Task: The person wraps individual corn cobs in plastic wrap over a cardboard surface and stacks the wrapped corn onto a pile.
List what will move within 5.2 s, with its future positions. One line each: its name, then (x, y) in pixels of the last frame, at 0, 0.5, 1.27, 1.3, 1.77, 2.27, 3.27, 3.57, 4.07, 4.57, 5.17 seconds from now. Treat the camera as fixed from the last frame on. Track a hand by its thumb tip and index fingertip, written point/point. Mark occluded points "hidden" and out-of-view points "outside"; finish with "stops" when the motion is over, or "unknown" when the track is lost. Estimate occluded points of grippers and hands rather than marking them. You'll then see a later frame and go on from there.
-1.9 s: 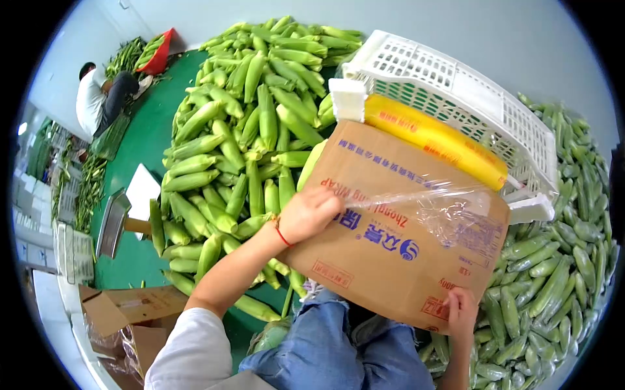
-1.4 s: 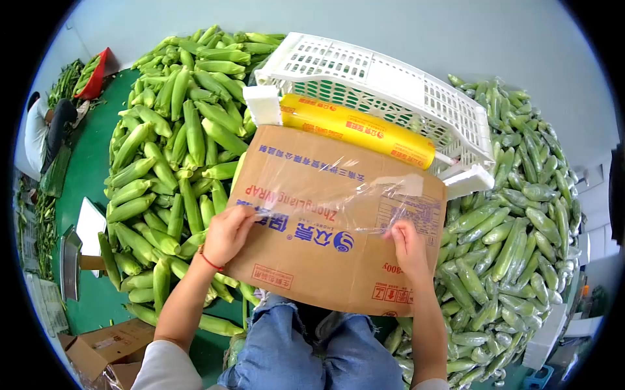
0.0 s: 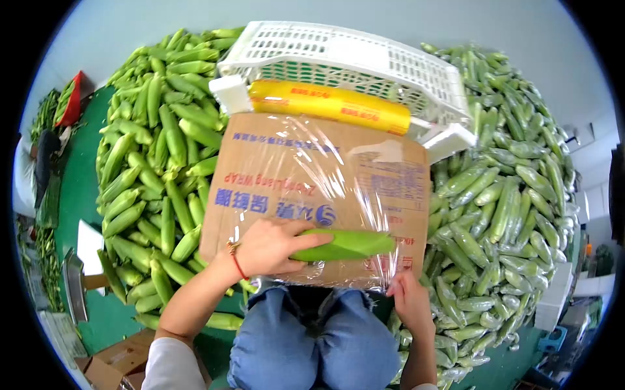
green corn cob: (332, 245) (321, 226) (321, 183) (321, 186) (360, 255) (322, 227) hidden hidden hidden hidden hidden
green corn cob: hidden hidden hidden hidden hidden hidden hidden hidden (204, 264) (194, 191) (310, 218)
left hand: (300, 266)/(323, 235) (243, 239)/(243, 231) (311, 167)/(314, 132) (310, 167)/(314, 132) (338, 213)/(344, 173) (281, 191)/(276, 177) (290, 215)/(289, 184) (267, 146)/(266, 140) (207, 268)/(197, 254) (192, 220)/(181, 194) (286, 268)/(287, 251)
right hand: (398, 284)/(398, 285) (345, 222)/(354, 214) (318, 206)/(325, 178) (318, 207)/(325, 179) (361, 262)/(344, 260) (340, 253)/(349, 214) (479, 245)/(470, 232) (376, 193)/(377, 187) (388, 273)/(388, 275) (386, 273)/(388, 273) (338, 226)/(352, 206)

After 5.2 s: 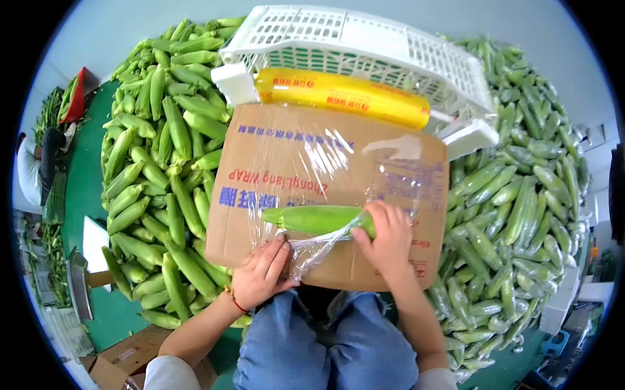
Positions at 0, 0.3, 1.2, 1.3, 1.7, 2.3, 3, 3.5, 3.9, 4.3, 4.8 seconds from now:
green corn cob: (322, 220) (320, 223) (329, 300) (350, 286) (349, 251) (445, 251) hidden hidden hidden hidden hidden
green corn cob: hidden hidden hidden hidden hidden hidden hidden (190, 250) (214, 253) (257, 242) (336, 230)
left hand: (295, 274)/(296, 256) (283, 166)/(281, 163) (334, 160)/(339, 123) (347, 188)/(358, 149) (326, 175)/(322, 152) (357, 281)/(355, 229) (286, 178)/(283, 147) (235, 267)/(236, 263) (218, 251)/(214, 261) (229, 271)/(213, 242) (324, 250)/(327, 202)
right hand: (353, 230)/(368, 208) (353, 219)/(366, 204) (354, 310)/(355, 276) (369, 308)/(372, 276) (377, 244)/(318, 253) (511, 256)/(500, 219) (412, 218)/(420, 193) (413, 260)/(412, 262) (401, 277)/(400, 278) (401, 274)/(400, 273) (351, 237)/(363, 220)

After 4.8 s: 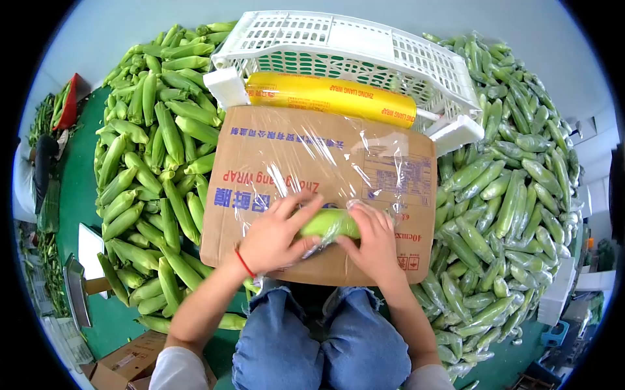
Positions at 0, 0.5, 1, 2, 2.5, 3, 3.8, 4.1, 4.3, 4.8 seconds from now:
green corn cob: (327, 226) (319, 224) (309, 181) (327, 238) (462, 255) hidden hidden hidden hidden hidden
left hand: (316, 246)/(317, 200) (322, 195)/(310, 192) (308, 153)/(314, 111) (263, 193)/(273, 190) (416, 292)/(433, 244) (284, 219)/(290, 191) (157, 168)/(138, 149) (130, 135)/(124, 115) (150, 165)/(139, 148) (209, 288)/(191, 273)
right hand: (342, 233)/(353, 216) (341, 207)/(350, 204) (316, 202)/(323, 164) (353, 264)/(368, 232) (458, 271)/(444, 232) (508, 261)/(501, 250) (391, 243)/(390, 242) stops

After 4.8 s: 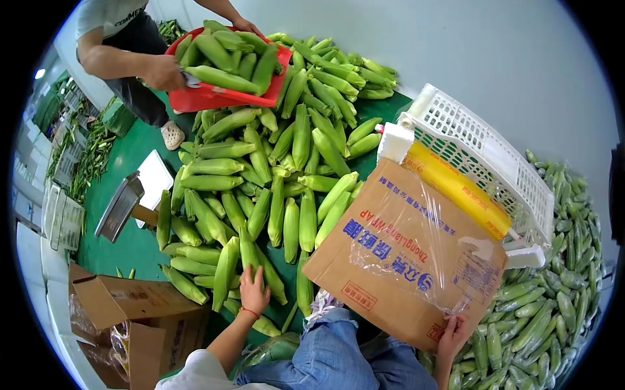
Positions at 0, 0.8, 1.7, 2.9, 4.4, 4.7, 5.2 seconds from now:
green corn cob: (249, 258) (314, 241) (448, 253) (437, 290) (469, 333) (505, 347) hidden
left hand: (268, 288)/(261, 267) (297, 285)/(296, 236) (416, 209)/(417, 205) (415, 298)/(432, 262) (397, 302)/(393, 290) (450, 362)/(479, 332) (382, 281)/(401, 262)
right hand: (454, 319)/(452, 318) (452, 319)/(451, 317) (458, 257)/(464, 255) (414, 310)/(432, 286) (528, 318)/(528, 301) (482, 342)/(484, 328) (513, 369)/(511, 362)

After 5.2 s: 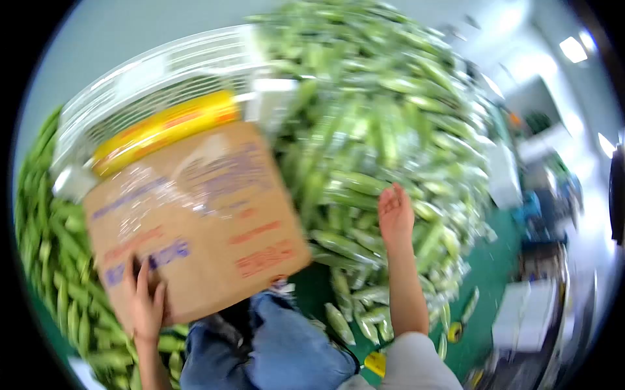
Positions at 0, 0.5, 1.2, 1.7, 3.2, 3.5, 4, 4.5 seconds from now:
green corn cob: hidden hidden (168, 334) (185, 266) (190, 295) (206, 272) (168, 270) (245, 258)
yellow roll of plastic wrap: (166, 131) (163, 133) (163, 129) (153, 136) (162, 133) stops
left hand: (156, 288)/(144, 262) (104, 244)/(102, 240) (165, 335)/(169, 333) (174, 284)/(169, 256) (149, 206)/(143, 178) (181, 254)/(161, 216) (106, 250)/(121, 237) (225, 316)/(200, 264)
right hand: (404, 191)/(394, 186) (246, 198)/(247, 197) (262, 261)/(264, 262) (257, 278)/(256, 274) (210, 306)/(192, 274) (217, 253)/(211, 278) (199, 290)/(190, 250) (300, 193)/(280, 168)

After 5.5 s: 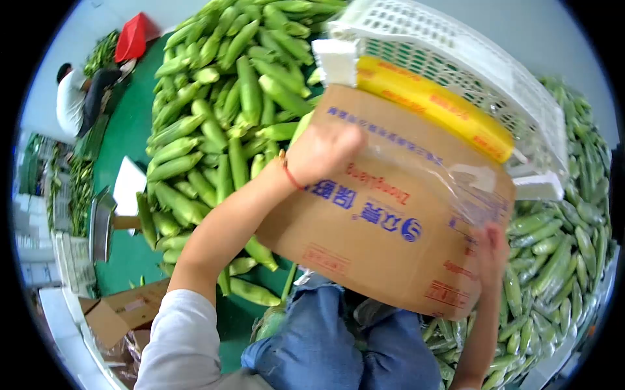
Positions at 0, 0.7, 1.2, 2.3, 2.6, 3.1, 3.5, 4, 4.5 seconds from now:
green corn cob: (260, 253) (253, 243) (435, 260) (408, 225) (404, 249) (415, 250) (425, 188) (438, 283) (424, 243)
left hand: (351, 150)/(355, 146) (246, 237)/(254, 235) (394, 260)/(435, 240) (360, 193)/(356, 184) (378, 239)/(385, 215) (400, 249)/(404, 219) (421, 157)/(430, 121) (445, 194)/(457, 151) (393, 166)/(393, 160)
right hand: (481, 230)/(480, 231) (444, 299)/(442, 299) (441, 317)/(442, 312) (434, 224)/(442, 217) (422, 240)/(433, 240) (400, 263)/(416, 227) (421, 208)/(435, 175) (436, 305)/(435, 278) (414, 291)/(426, 244)

